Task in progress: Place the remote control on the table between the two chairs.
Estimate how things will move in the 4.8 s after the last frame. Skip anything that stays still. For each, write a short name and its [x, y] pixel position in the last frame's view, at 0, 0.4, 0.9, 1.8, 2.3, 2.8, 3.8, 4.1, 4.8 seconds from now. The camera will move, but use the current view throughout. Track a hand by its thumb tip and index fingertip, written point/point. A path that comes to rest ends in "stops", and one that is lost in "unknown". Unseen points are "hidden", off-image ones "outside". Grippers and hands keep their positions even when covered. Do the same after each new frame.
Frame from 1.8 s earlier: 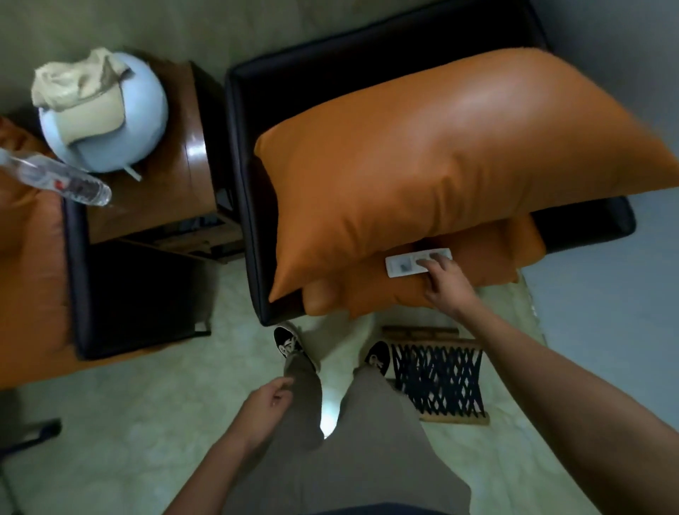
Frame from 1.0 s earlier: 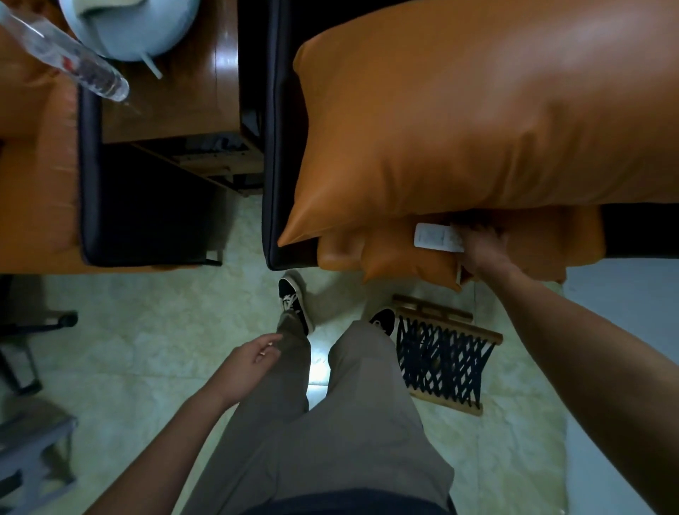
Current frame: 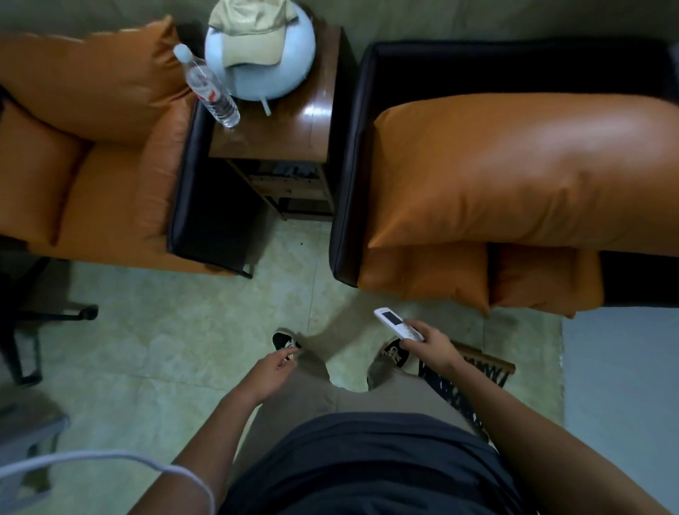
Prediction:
white remote control: [399, 326] [327, 295] [278, 228] [271, 136] [273, 132] [273, 129] [275, 120] stops
left hand: [295, 361]/[298, 348] [212, 352]/[220, 341] [193, 274]/[201, 270] [247, 143]/[249, 125] [246, 147]/[240, 126] [250, 148]/[241, 125] [249, 143]/[241, 122] [238, 165]/[247, 152] [241, 195]/[251, 197]
right hand: [403, 344]/[405, 322] [316, 310]/[331, 291] [266, 240]/[282, 211] [271, 143]/[275, 123] [274, 140]/[285, 112] [275, 147]/[292, 124] [282, 144]/[300, 123] [280, 160]/[300, 146] [303, 239]/[310, 239]

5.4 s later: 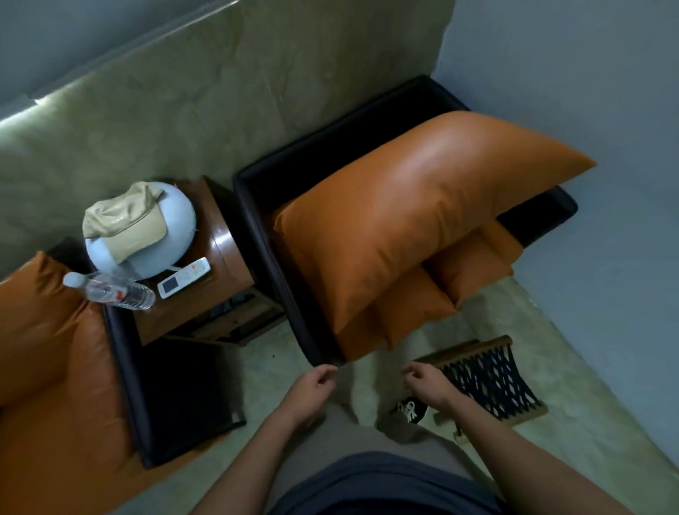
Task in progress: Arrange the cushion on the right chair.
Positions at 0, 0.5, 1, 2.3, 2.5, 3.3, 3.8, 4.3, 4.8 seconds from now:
large orange leather cushion: [419, 202] [419, 202] [419, 202] [388, 195] [382, 200] [415, 207] [402, 200] [412, 195] [382, 167]
left hand: [334, 382]/[340, 373] [332, 362]/[335, 354] [303, 312]/[304, 295] [383, 164]/[356, 159] [375, 171]/[350, 163] [410, 194]/[388, 178] [403, 188]/[378, 167] [422, 213]/[404, 192] [377, 169]/[357, 148]
right hand: [409, 377]/[403, 374] [411, 347]/[405, 340] [395, 289]/[389, 282] [398, 155]/[389, 147] [388, 161]/[380, 152] [446, 196]/[435, 171] [432, 188]/[421, 163] [440, 216]/[438, 182] [404, 176]/[395, 145]

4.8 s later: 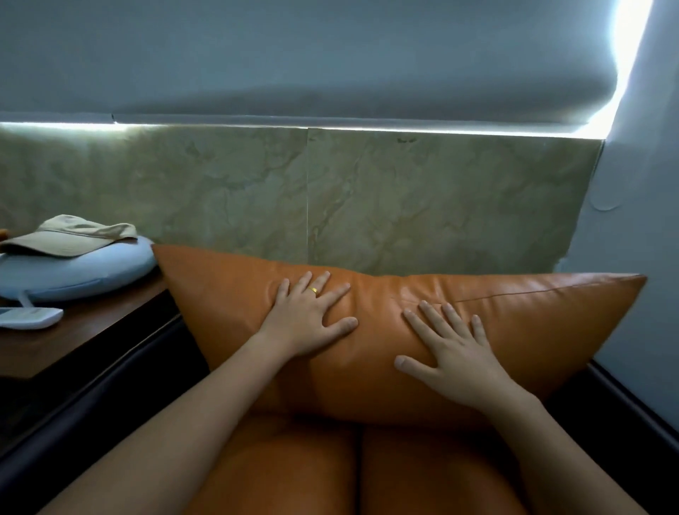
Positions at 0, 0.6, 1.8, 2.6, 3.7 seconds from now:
large orange leather cushion: [382, 345] [370, 342] [378, 335] stops
left hand: [355, 319]/[346, 281] [345, 322]/[336, 289] [278, 285]/[251, 259] [347, 282]/[345, 268] [346, 357]/[345, 309]
right hand: [397, 355]/[407, 303] [384, 352]/[399, 307] [491, 292]/[528, 273] [380, 282]/[384, 269] [411, 362]/[413, 322]

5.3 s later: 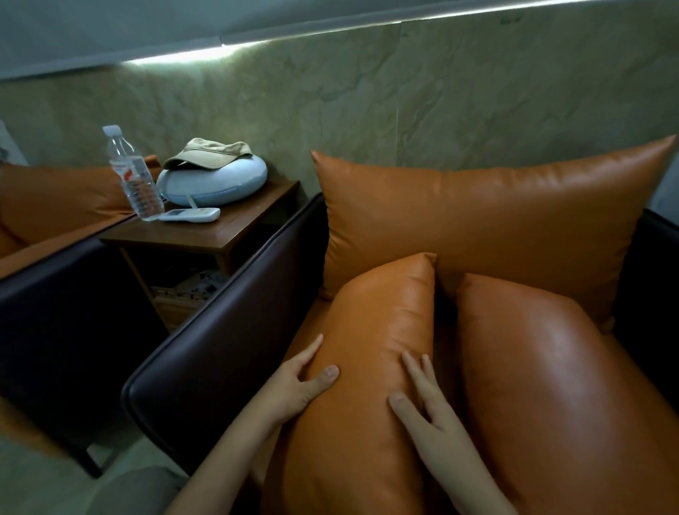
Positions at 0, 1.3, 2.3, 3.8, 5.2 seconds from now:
small orange leather cushion: [366, 388] [281, 349] [290, 331] [270, 327] [294, 315]
left hand: [343, 363]/[322, 328] [275, 467]/[263, 405] [284, 395]/[255, 345] [238, 397]/[233, 372] [280, 370]/[240, 356]
right hand: [388, 384]/[404, 342] [281, 382]/[283, 335] [292, 356]/[311, 320] [264, 352]/[265, 317] [311, 345]/[320, 314]

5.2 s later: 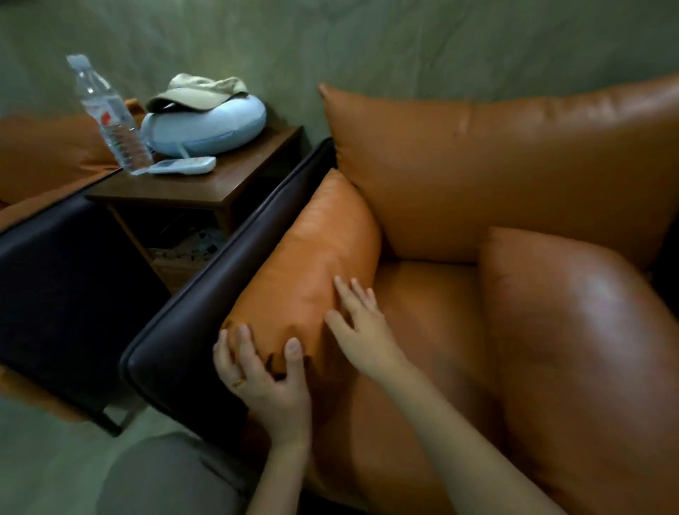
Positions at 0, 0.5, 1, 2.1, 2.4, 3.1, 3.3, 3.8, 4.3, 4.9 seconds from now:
small orange leather cushion: [308, 276] [419, 267] stops
small orange leather cushion: [584, 361] [622, 381] outside outside outside outside outside outside outside outside
right hand: [327, 309]/[334, 275] [524, 353]/[515, 311] outside outside outside outside outside outside outside [566, 204]/[571, 165]

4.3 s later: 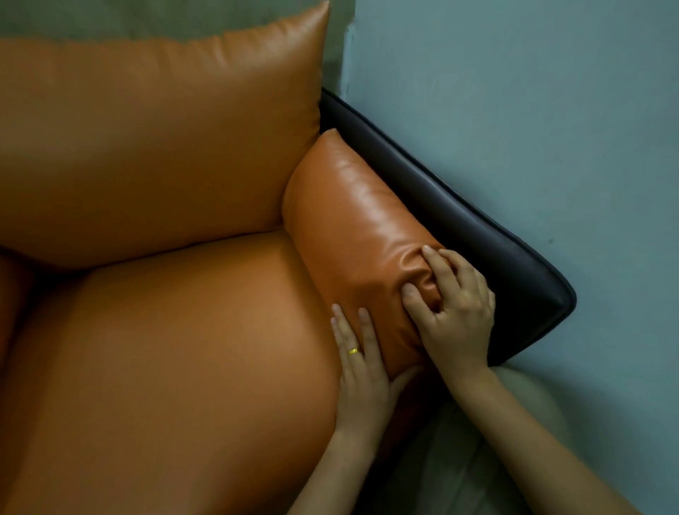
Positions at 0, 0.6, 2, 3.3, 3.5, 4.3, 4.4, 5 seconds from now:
large orange leather cushion: [143, 143] [143, 143] [131, 138] [98, 137] [114, 139] [138, 160] stops
left hand: [424, 370]/[362, 309] [124, 169]/[95, 118] [112, 149]/[86, 98] [75, 226]/[42, 195] [97, 251]/[50, 220] [131, 401]/[101, 371] [127, 434]/[96, 401] outside
right hand: [409, 284]/[427, 250] [194, 168]/[189, 122] [185, 142]/[178, 96] [206, 195]/[213, 160] [212, 233]/[236, 195] [184, 364]/[200, 321] [171, 398]/[189, 346] [149, 504]/[161, 432]

